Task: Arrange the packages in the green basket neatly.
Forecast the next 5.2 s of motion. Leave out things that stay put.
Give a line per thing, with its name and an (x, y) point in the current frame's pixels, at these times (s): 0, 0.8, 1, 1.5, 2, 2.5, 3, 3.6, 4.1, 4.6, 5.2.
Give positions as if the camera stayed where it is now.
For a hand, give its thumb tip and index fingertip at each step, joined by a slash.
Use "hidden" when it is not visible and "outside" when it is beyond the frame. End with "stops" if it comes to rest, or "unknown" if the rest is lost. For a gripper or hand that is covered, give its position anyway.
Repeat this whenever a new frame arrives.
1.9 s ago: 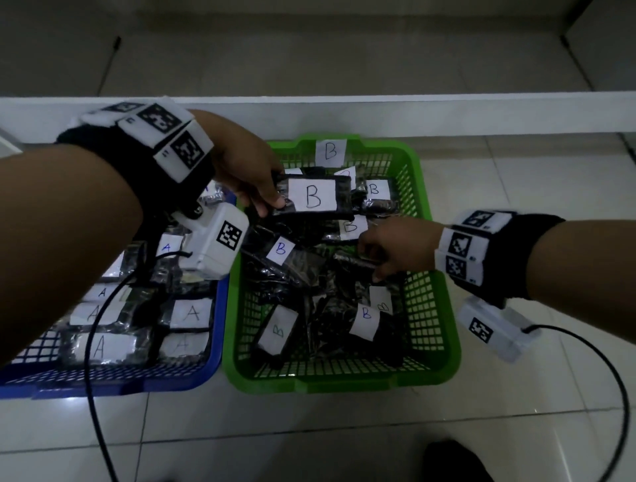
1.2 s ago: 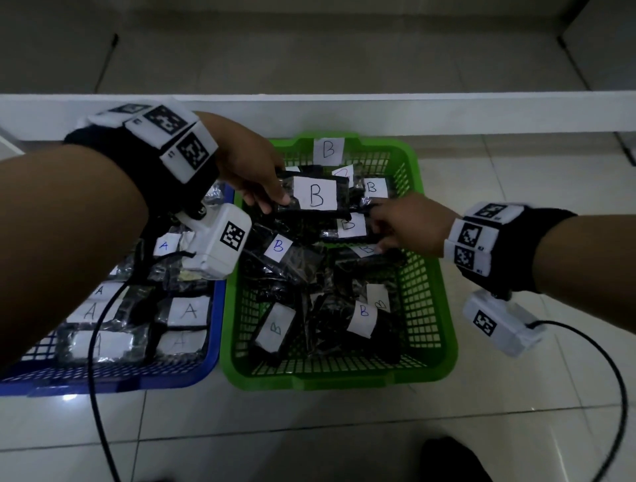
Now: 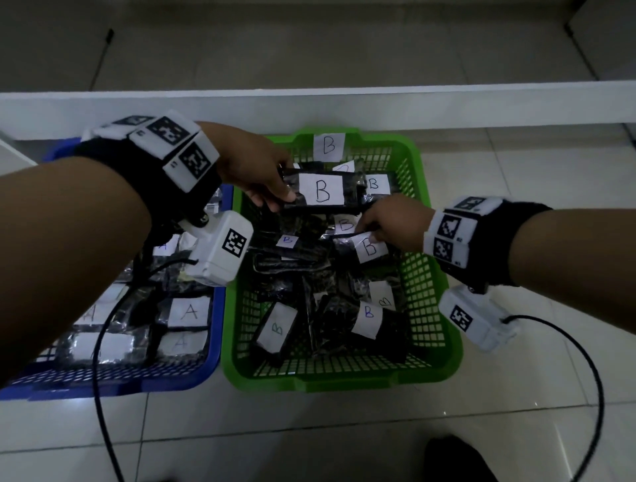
black package with large B label: (322, 190) (370, 220) (368, 220) (363, 224) stops
shiny package with blue B label: (288, 244) (288, 244) (288, 244) (288, 244) (302, 249) (303, 199) (288, 211) stops
large shiny package with narrow B label: hidden hidden hidden hidden hidden hidden hidden hidden hidden (314, 319) (344, 261)
small package with crumpled cream B label: hidden (314, 213) (307, 211) (307, 182) (352, 182) (369, 177) (340, 202) (308, 256) (305, 259) (313, 264) (313, 264)
left hand: (293, 198)/(297, 188) (314, 222)/(311, 206) (291, 232)/(291, 215) (301, 197)/(304, 178) (304, 265)/(301, 224) (291, 232)/(308, 181) (320, 262)/(315, 237) (296, 341)/(310, 303) (303, 338)/(316, 302) (303, 287)/(302, 271) (310, 235)/(300, 235)
right hand: (369, 237)/(353, 226) (373, 242)/(368, 197) (371, 246)/(360, 186) (317, 171)/(320, 155) (360, 175)/(359, 163) (378, 166)/(378, 157) (349, 191)/(348, 184) (319, 241)/(326, 240) (310, 247)/(312, 242) (305, 229)/(311, 227) (333, 236)/(325, 217)

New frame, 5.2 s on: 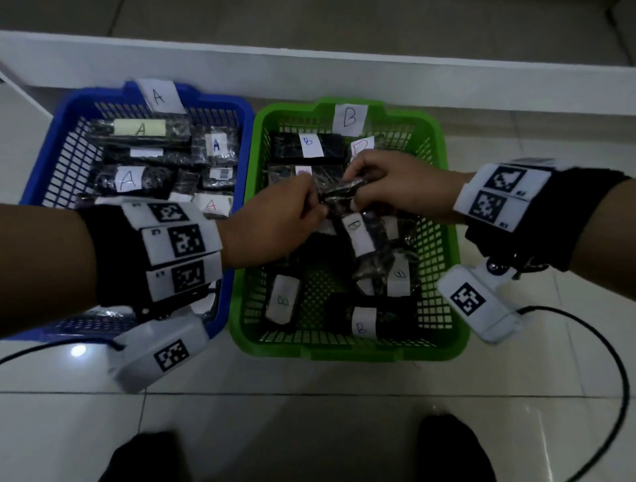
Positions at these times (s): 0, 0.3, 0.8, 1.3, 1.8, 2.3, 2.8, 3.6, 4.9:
small black package with wide B label: (282, 299) (295, 308) (309, 304) stops
clear-wrapped package with wide B label: (399, 275) (399, 275) (399, 275) (399, 275) (390, 283) (363, 303) (330, 328) (310, 296) (299, 281)
large shiny package with narrow B label: (358, 234) (392, 217) (406, 187) (426, 189) (418, 194) (414, 199) (394, 261) (395, 256) (383, 268)
left hand: (326, 204)/(316, 204) (280, 315)/(293, 291) (313, 280)/(347, 278) (368, 272)/(412, 253) (352, 269)/(376, 257) (362, 264)/(387, 239) (303, 340)/(341, 309) (316, 256)/(346, 231) (297, 273)/(302, 257)
right hand: (349, 207)/(342, 187) (373, 191)/(356, 172) (380, 163)/(382, 144) (410, 173)/(394, 160) (401, 175)/(400, 182) (410, 181)/(405, 186) (382, 240)/(384, 244) (384, 227)/(381, 232) (398, 276)/(399, 251)

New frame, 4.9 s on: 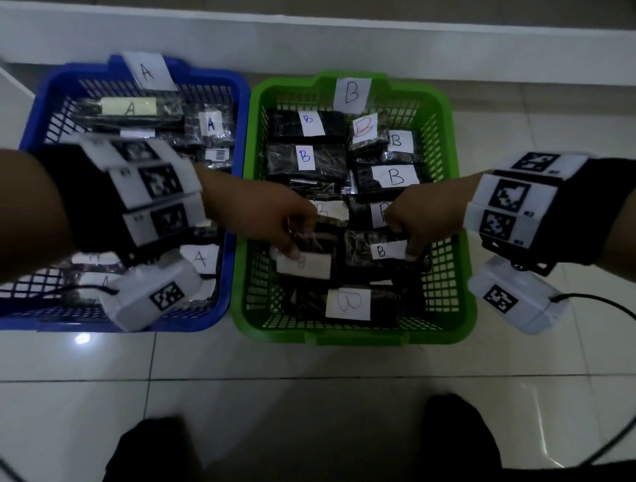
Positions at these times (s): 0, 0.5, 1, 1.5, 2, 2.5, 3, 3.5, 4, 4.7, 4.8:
small black package with wide B label: (313, 286) (313, 286) (313, 286) (312, 296) (316, 290) (290, 287) stops
clear-wrapped package with wide B label: (303, 264) (293, 212) (301, 213) (301, 213) (301, 213) (308, 214) (295, 219) (299, 254) (279, 225) (316, 282) (314, 283)
long black package with large blue B label: (348, 303) (348, 304) (392, 198) (390, 219) (387, 215) (387, 214) (387, 216) (393, 208) (395, 204) (415, 188) (428, 166)
left hand: (299, 257)/(305, 240) (285, 196)/(296, 179) (312, 242)/(318, 237) (319, 272)/(350, 272) (313, 293)/(343, 274) (294, 233)/(309, 211) (290, 231)/(311, 177) (308, 232)/(322, 217) (274, 217)/(316, 192) (298, 289)/(333, 242) (295, 290)/(324, 252)
right hand: (403, 258)/(404, 232) (363, 312)/(368, 285) (396, 186)/(389, 180) (381, 200)/(371, 180) (376, 195)/(377, 169) (377, 191)/(371, 170) (375, 191)/(370, 173) (380, 181)/(376, 165) (382, 170)/(379, 162) (410, 130)/(409, 142) (429, 104)/(427, 118)

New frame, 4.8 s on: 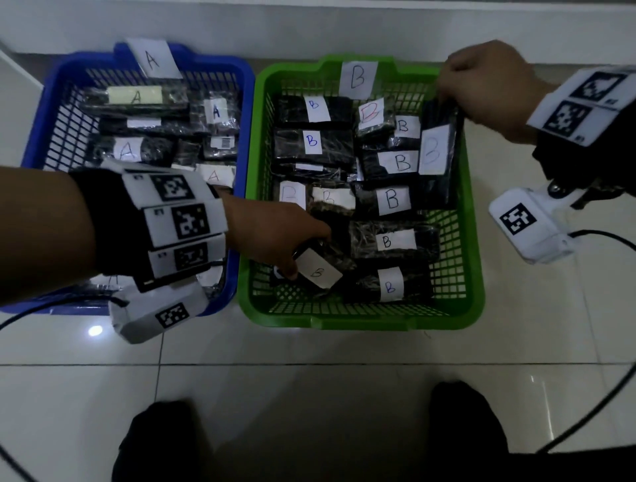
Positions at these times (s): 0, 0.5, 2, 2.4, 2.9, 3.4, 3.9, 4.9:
small package with red B label: (371, 114) (371, 114) (366, 149) (381, 129) (413, 225) (460, 273) (461, 271) (303, 280)
small black package with wide B label: (283, 271) (283, 271) (301, 265) (331, 254) (332, 249) (330, 243) (334, 247) (319, 247)
clear-wrapped package with wide B label: (319, 268) (309, 201) (296, 186) stops
long black package with large blue B label: (435, 150) (419, 166) (418, 178) stops
left hand: (301, 276)/(329, 240) (301, 195)/(306, 181) (285, 269)/(303, 251) (309, 272)/(344, 233) (320, 264)/(351, 222) (322, 257)/(342, 204) (327, 264)/(347, 218) (289, 273)/(295, 249)
right hand: (436, 86)/(435, 101) (417, 113)/(403, 117) (372, 131)/(358, 134) (381, 111)/(375, 113) (397, 201)/(377, 213) (418, 253)/(436, 249) (416, 253)/(442, 251) (312, 272)/(299, 255)

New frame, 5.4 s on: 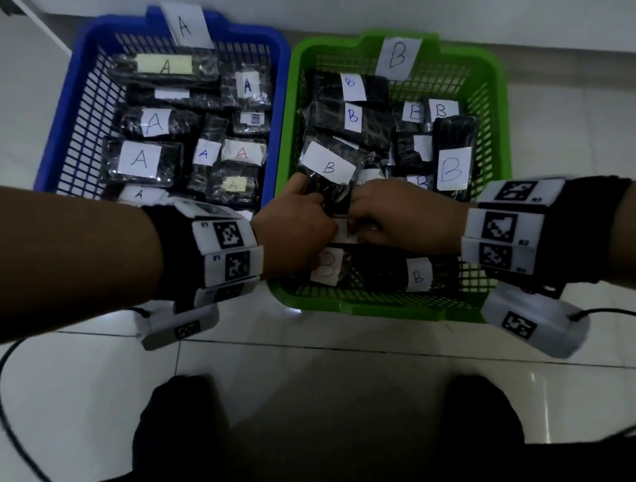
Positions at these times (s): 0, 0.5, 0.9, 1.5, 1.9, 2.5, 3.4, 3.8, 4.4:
small black package with wide B label: (343, 232) (351, 232) (364, 230) stops
clear-wrapped package with wide B label: (328, 164) (349, 154) (338, 175) (329, 265) (338, 265) (341, 265) (354, 264) stops
long black package with large blue B label: (453, 169) (453, 169) (453, 174) (454, 172) (451, 174) (454, 169) (447, 144) (320, 228) (314, 238)
left hand: (321, 250)/(315, 242) (336, 218)/(337, 189) (322, 182)/(342, 132) (335, 255)/(346, 239) (341, 268)/(357, 236) (303, 264)/(337, 236) (336, 267)/(371, 236) (309, 79)/(328, 67) (326, 141)/(339, 104)
right hand: (357, 232)/(346, 226) (375, 242)/(379, 235) (427, 141)/(433, 112) (440, 151)/(430, 114) (437, 153)/(426, 118) (447, 127)/(430, 119) (454, 93)/(443, 86) (323, 178)/(314, 164) (332, 260)/(320, 219)

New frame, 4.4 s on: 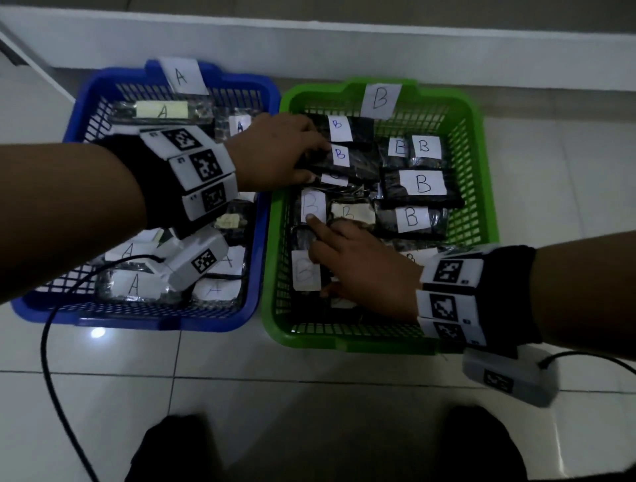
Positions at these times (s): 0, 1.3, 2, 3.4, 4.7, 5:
shiny package with blue B label: (341, 156) (426, 272) (419, 281) stops
left hand: (315, 178)/(326, 143) (317, 146)/(326, 115) (324, 154)/(326, 113) (313, 177)/(348, 134) (331, 171)/(351, 142) (317, 172)/(356, 138)
right hand: (324, 293)/(312, 251) (439, 268)/(427, 256) (429, 277)/(435, 261) (409, 211)/(394, 154) (414, 163)/(410, 133) (414, 158)/(406, 127)

